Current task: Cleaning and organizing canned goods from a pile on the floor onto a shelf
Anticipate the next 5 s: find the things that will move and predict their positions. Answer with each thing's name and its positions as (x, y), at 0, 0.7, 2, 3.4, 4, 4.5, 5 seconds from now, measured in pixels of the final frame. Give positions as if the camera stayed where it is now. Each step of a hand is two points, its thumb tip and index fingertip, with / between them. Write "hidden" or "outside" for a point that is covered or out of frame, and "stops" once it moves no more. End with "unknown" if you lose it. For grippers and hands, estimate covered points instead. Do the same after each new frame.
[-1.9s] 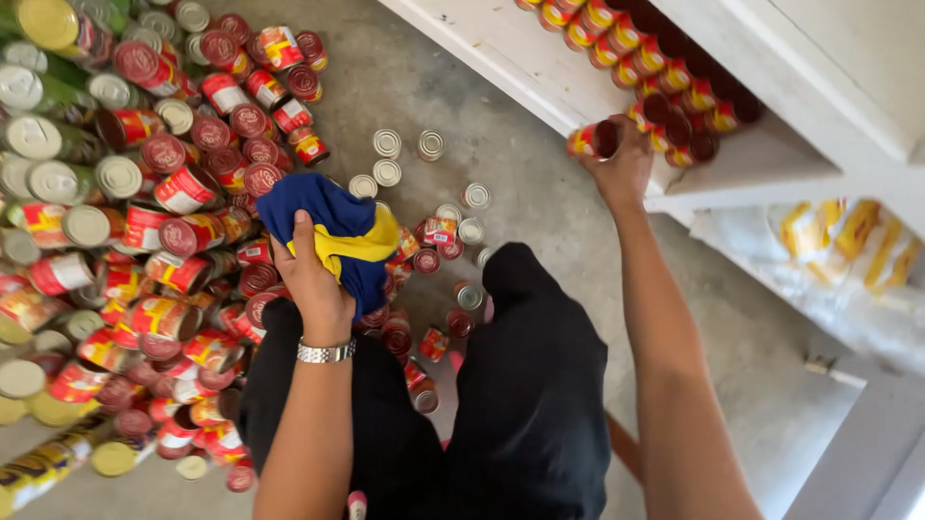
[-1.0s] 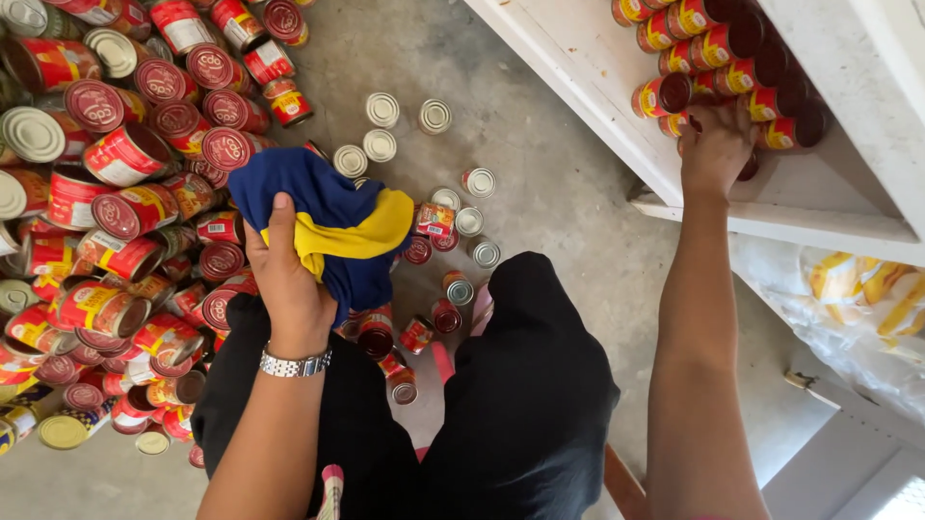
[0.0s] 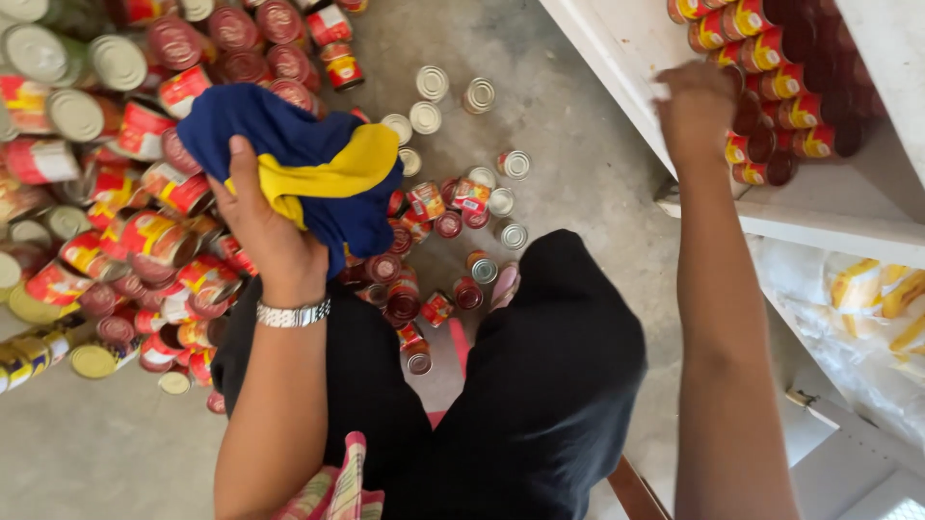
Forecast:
blue and yellow cloth: (301, 166) (216, 211) (427, 316) (439, 212) (381, 176) (361, 180) (306, 205)
small red and yellow can: hidden hidden outside (688, 105) (689, 56) (689, 53) (696, 104)
left hand: (236, 149)/(239, 125) (146, 211)/(146, 182) (428, 217)/(439, 211) (413, 157)/(426, 175) (326, 130)/(354, 122) (285, 147)/(307, 131) (219, 194)/(233, 157)
right hand: (661, 105)/(659, 85) (419, 292)/(434, 277) (442, 399)/(420, 340) (668, 115)/(706, 66) (687, 66)/(719, 38) (685, 72)/(724, 24) (446, 273)/(446, 270)

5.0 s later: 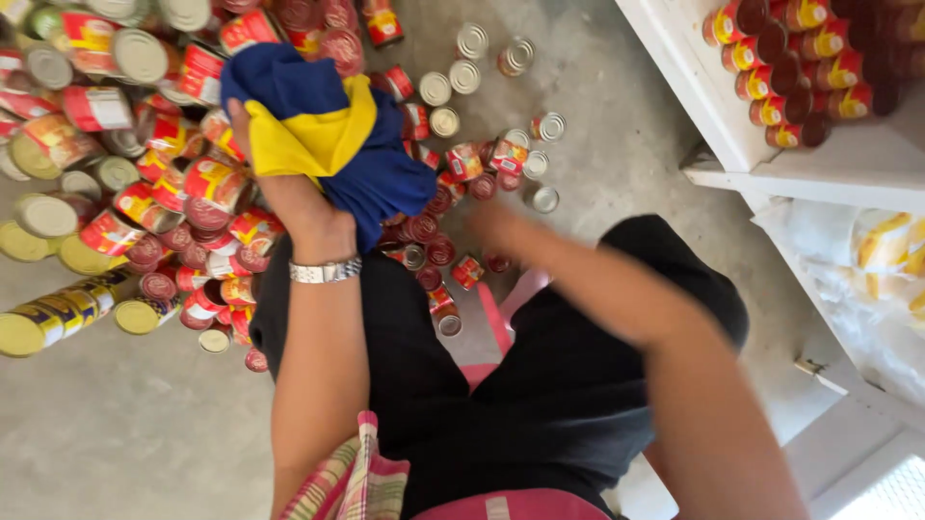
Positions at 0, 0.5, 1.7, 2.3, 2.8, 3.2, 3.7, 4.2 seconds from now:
blue and yellow cloth: (330, 140) (319, 170) (417, 191) (454, 242) (432, 156) (396, 168) (416, 94) (402, 65)
small red and yellow can: hidden (439, 255) (464, 147) (442, 164) (474, 182) (503, 198) outside outside
left hand: (243, 121)/(255, 85) (230, 129)/(247, 109) (402, 131)/(398, 135) (393, 122)/(395, 125) (490, 186)/(454, 177) (361, 94)/(366, 101) (353, 37)/(379, 53) (345, 18)/(371, 16)
right hand: (460, 233)/(460, 230) (446, 263)/(452, 248) (444, 184)/(493, 118) (425, 216)/(468, 137) (456, 180)/(473, 136) (510, 236)/(516, 156) (693, 4)/outside outside

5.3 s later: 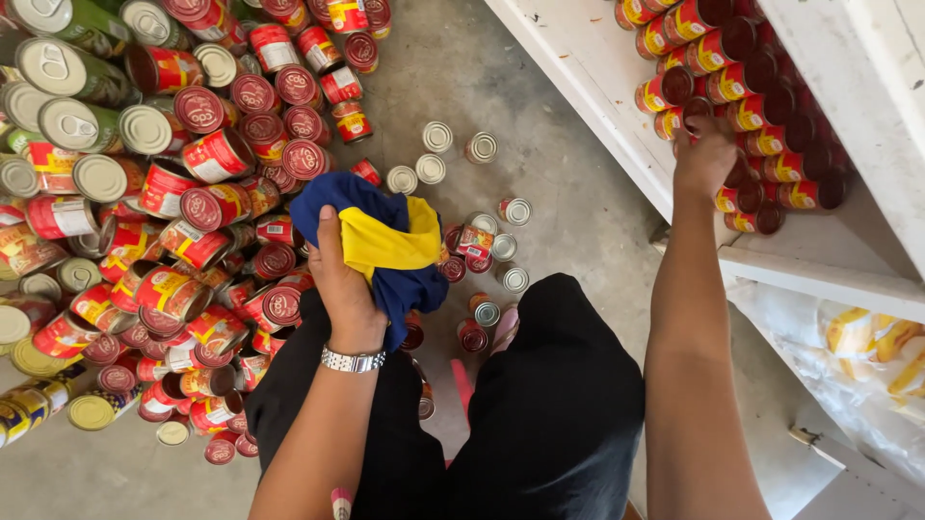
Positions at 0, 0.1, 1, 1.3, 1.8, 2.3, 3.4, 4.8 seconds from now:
blue and yellow cloth: (376, 248) (372, 250) (287, 315) (239, 331) (238, 341) (398, 347) (473, 310) (415, 244)
small red and yellow can: (681, 118) (683, 118) (707, 125) stops
small red and yellow can: hidden hidden hidden (436, 337) (441, 367) (438, 440) (575, 244) (659, 47)
left hand: (326, 202)/(340, 218) (322, 209)/(336, 223) (196, 293)/(230, 257) (119, 324)/(144, 283) (134, 327)/(172, 293) (384, 346)/(393, 323) (467, 247)/(473, 270) (357, 208)/(388, 210)
right hand: (675, 134)/(689, 124) (683, 131)/(687, 124) (472, 255)/(476, 246) (419, 338)/(446, 310) (470, 328)/(444, 291) (422, 377)/(459, 325) (556, 241)/(589, 177) (666, 56)/(666, 50)

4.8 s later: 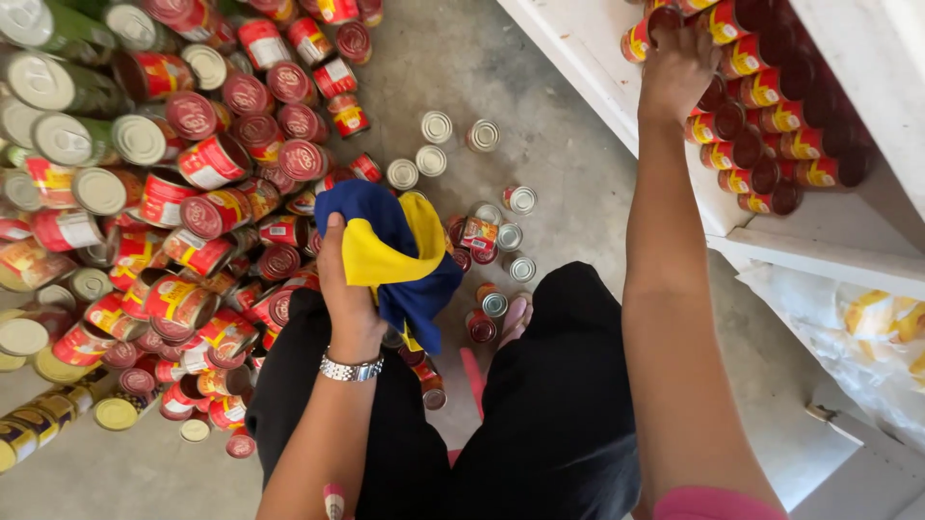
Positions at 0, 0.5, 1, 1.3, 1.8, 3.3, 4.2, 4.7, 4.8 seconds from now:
blue and yellow cloth: (393, 257) (337, 267) (210, 341) (262, 319) (443, 374) (458, 432) (430, 413) (459, 422) (455, 408)
small red and yellow can: (649, 36) hidden hidden hidden (708, 188) stops
small red and yellow can: hidden hidden (408, 356) (417, 345) hidden (397, 396) (384, 382) (399, 404) (393, 381)
left hand: (331, 224)/(363, 224) (257, 266)/(288, 254) (121, 347)/(149, 316) (139, 330)/(155, 291) (479, 413)/(480, 379) (423, 406)/(414, 371) (400, 396)/(365, 372) (438, 432)/(397, 373) (375, 393)/(363, 331)
right hand: (659, 44)/(658, 37) (585, 189)/(581, 176) (413, 379)/(397, 345) (420, 373)/(419, 351) (501, 277)/(465, 278) (410, 447)/(441, 339) (409, 400)/(403, 389) (438, 404)/(432, 383) (455, 376)/(457, 356)

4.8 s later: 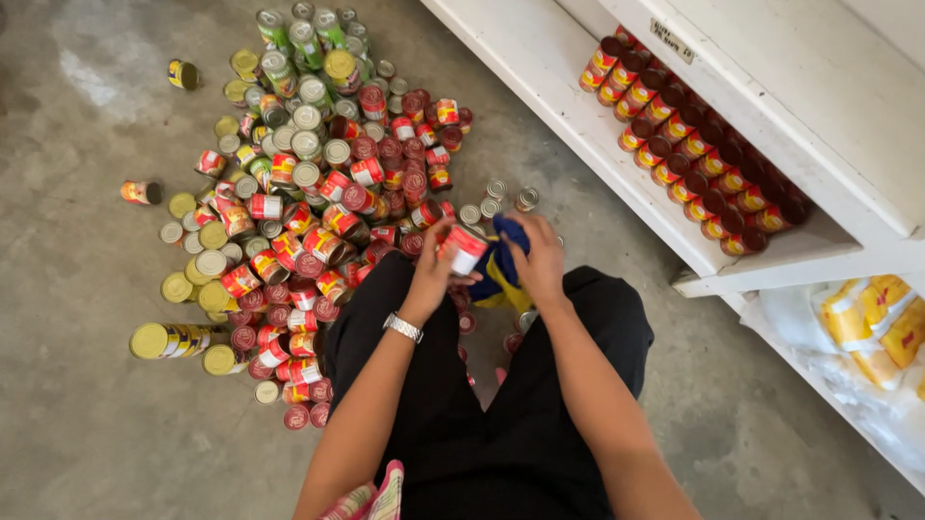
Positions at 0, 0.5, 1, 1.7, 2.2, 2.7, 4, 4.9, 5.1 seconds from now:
blue and yellow cloth: (500, 266) (488, 258) (490, 252) (495, 260) (488, 265) (494, 268) (477, 272) (483, 256) (498, 276)
small red and yellow can: (462, 250) (457, 243) (449, 251) (455, 246) (456, 247) (459, 261) (444, 250) (458, 247) (478, 261)
left hand: (453, 242)/(449, 219) (436, 226)/(449, 237) (427, 224)/(453, 229) (436, 231)/(456, 245) (435, 228)/(458, 242) (439, 233)/(457, 247) (418, 236)/(439, 236) (437, 246)/(452, 241) (486, 270)/(482, 246)
right hand: (502, 238)/(505, 217) (452, 287)/(451, 265) (475, 264)/(470, 241) (473, 278)/(467, 257) (482, 243)/(481, 226) (482, 264)/(478, 246) (461, 267)/(456, 250) (467, 285)/(453, 260) (486, 239)/(488, 229)

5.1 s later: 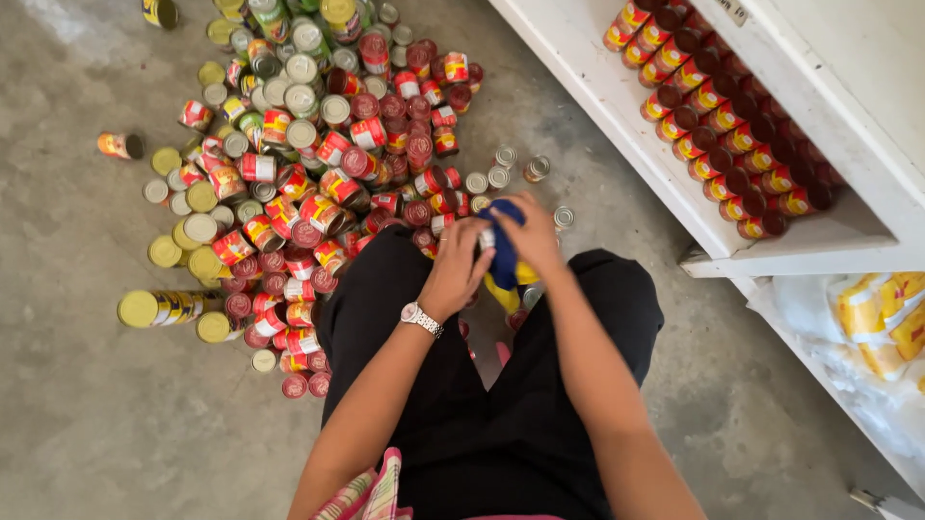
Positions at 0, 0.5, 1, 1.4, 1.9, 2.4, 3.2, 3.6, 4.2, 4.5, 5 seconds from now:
blue and yellow cloth: (503, 253) (480, 249) (498, 226) (493, 244) (492, 278) (519, 258) (519, 202) (521, 196) (523, 208) (519, 211) (506, 201)
small red and yellow can: (484, 238) (457, 229) (457, 222) (479, 225) (472, 235) (609, 133) (639, 86) (639, 84) hidden hidden hidden
left hand: (493, 249)/(488, 222) (425, 214)/(454, 238) (436, 210)/(470, 214) (456, 218)/(475, 215) (444, 216)/(465, 222) (520, 244)/(505, 218) (515, 227)/(509, 199) (515, 222)/(509, 194) (508, 229)/(502, 199) (502, 223)/(492, 195) (489, 215)/(479, 187)
right hand: (492, 214)/(494, 202) (480, 232)/(478, 215) (470, 238)/(475, 213) (510, 206)/(495, 194) (481, 253)/(495, 205) (597, 156)/(623, 120) (641, 90)/(661, 71) (648, 91)/(655, 82) (754, 202)/(770, 185) (749, 219)/(760, 203) (784, 239)/(790, 239)

